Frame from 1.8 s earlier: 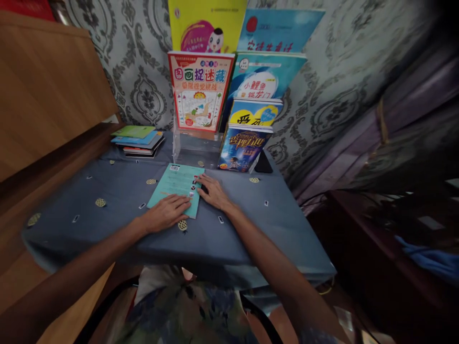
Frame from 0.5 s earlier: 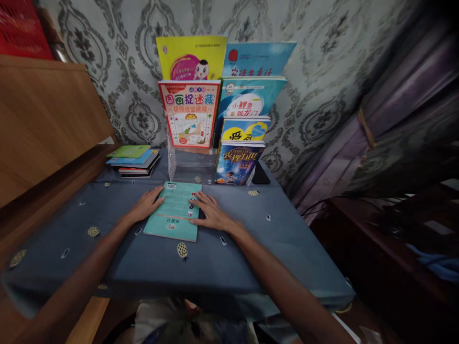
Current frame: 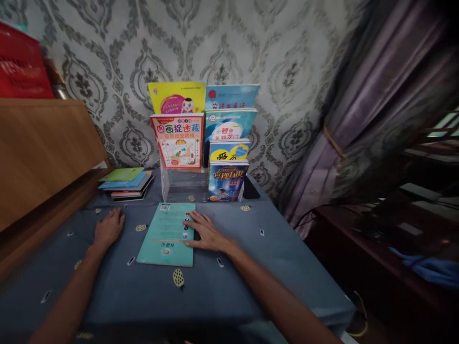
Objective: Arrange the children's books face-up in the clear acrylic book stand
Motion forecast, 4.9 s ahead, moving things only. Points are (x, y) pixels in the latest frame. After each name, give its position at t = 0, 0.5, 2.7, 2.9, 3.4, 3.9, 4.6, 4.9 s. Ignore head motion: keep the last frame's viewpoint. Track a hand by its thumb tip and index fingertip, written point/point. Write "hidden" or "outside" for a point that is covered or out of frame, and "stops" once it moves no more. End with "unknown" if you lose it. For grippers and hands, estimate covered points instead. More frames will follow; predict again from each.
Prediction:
Journey to the West children's book with teal back cover: (169, 233) (169, 233) (176, 236) (176, 237) (160, 242) (160, 241) (160, 244) (164, 244)
left hand: (123, 215)/(122, 209) (158, 239)/(163, 225) unknown
right hand: (184, 247)/(183, 222) (186, 258)/(182, 233) (194, 218)/(196, 224) (199, 223)/(196, 220) (178, 257)/(170, 257) (205, 214)/(202, 209) (193, 232)/(187, 230) (191, 229)/(185, 224)

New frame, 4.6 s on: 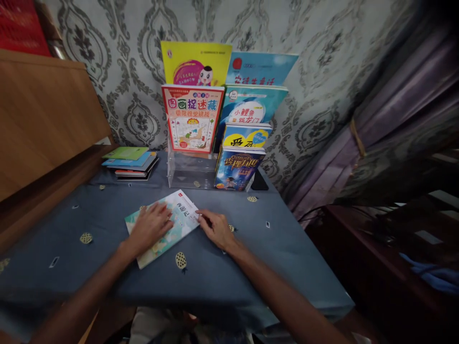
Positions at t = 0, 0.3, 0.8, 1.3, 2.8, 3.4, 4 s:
Journey to the West children's book with teal back cover: (164, 226) (168, 226) (174, 214) stops
left hand: (171, 222)/(172, 216) (157, 222)/(156, 213) (166, 218)/(164, 209) (184, 246)/(187, 232) (169, 203)/(170, 193) (167, 200)/(169, 191) (166, 200)/(168, 192)
right hand: (199, 217)/(192, 214) (196, 214)/(190, 209) (192, 207)/(188, 198) (194, 219)/(187, 213) (181, 227)/(175, 218) (185, 202)/(186, 192) (180, 228)/(180, 212)

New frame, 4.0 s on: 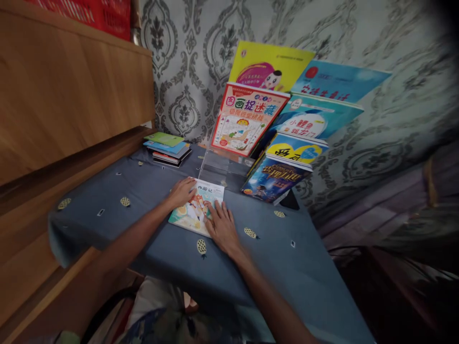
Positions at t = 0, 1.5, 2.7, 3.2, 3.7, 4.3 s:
Journey to the West children's book with teal back cover: (199, 206) (199, 206) (196, 202) (206, 192) (194, 218) (201, 209)
left hand: (194, 190)/(197, 183) (146, 162)/(147, 163) (189, 178)/(188, 178) (189, 159)/(196, 165) (184, 187)/(185, 198) (197, 204)/(198, 205)
right hand: (205, 218)/(206, 204) (210, 220)/(210, 208) (206, 217)/(214, 200) (218, 210)/(218, 196) (220, 213)/(210, 205) (224, 209)/(212, 201)

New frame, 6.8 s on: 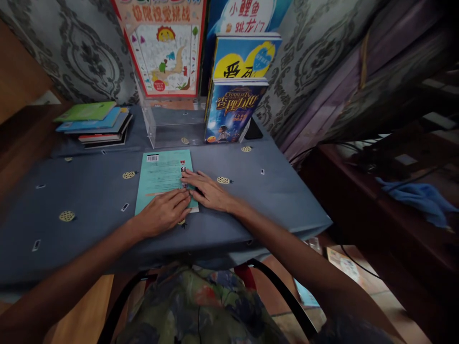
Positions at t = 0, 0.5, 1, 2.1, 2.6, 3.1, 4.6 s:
left hand: (190, 210)/(193, 199) (190, 210)/(193, 200) (186, 218)/(190, 197) (172, 210)/(173, 183) (162, 173)/(163, 162) (183, 155)/(184, 149) (180, 155)/(183, 153)
right hand: (190, 192)/(178, 181) (190, 194)/(178, 181) (187, 211)/(177, 180) (182, 163)/(180, 152) (187, 160)/(183, 152) (194, 157)/(186, 150) (188, 167)/(177, 157)

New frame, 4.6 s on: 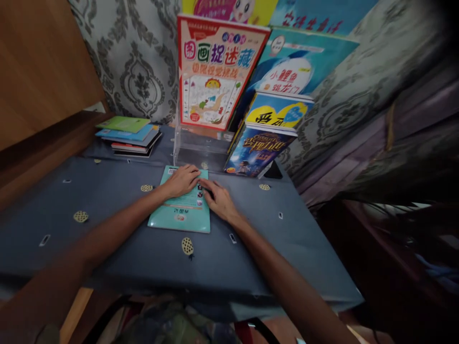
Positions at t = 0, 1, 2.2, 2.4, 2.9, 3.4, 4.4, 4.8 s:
Journey to the West children's book with teal back cover: (182, 198) (182, 198) (184, 199) (183, 199) (187, 187) (190, 150) (192, 151) (228, 17)
left hand: (198, 179)/(200, 176) (177, 237)/(184, 220) (169, 227)/(176, 207) (167, 226)/(178, 210) (158, 196)/(175, 187) (163, 146)/(167, 148) (177, 152)/(174, 148) (197, 11)/(188, 5)
right hand: (204, 193)/(195, 180) (204, 235)/(194, 224) (204, 227)/(191, 221) (204, 223)/(191, 219) (210, 208)/(210, 184) (206, 155)/(204, 151) (210, 154)/(214, 143) (273, 7)/(261, 15)

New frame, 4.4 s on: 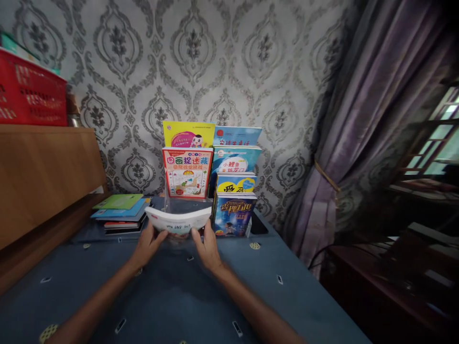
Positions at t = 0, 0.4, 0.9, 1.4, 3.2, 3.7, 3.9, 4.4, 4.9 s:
Journey to the West children's book with teal back cover: (179, 224) (190, 150) (189, 161) (186, 161) (189, 173) stops
left hand: (166, 227)/(163, 222) (173, 155)/(169, 147) (174, 161)/(170, 155) (172, 162)/(170, 163) (169, 159)/(171, 166) (172, 163)/(174, 164) (171, 163)/(173, 163) (170, 155)/(172, 159) (168, 142)/(170, 147)
right hand: (193, 226)/(195, 215) (207, 157)/(205, 152) (203, 163)/(203, 161) (200, 160)/(204, 157) (197, 188)/(202, 181) stops

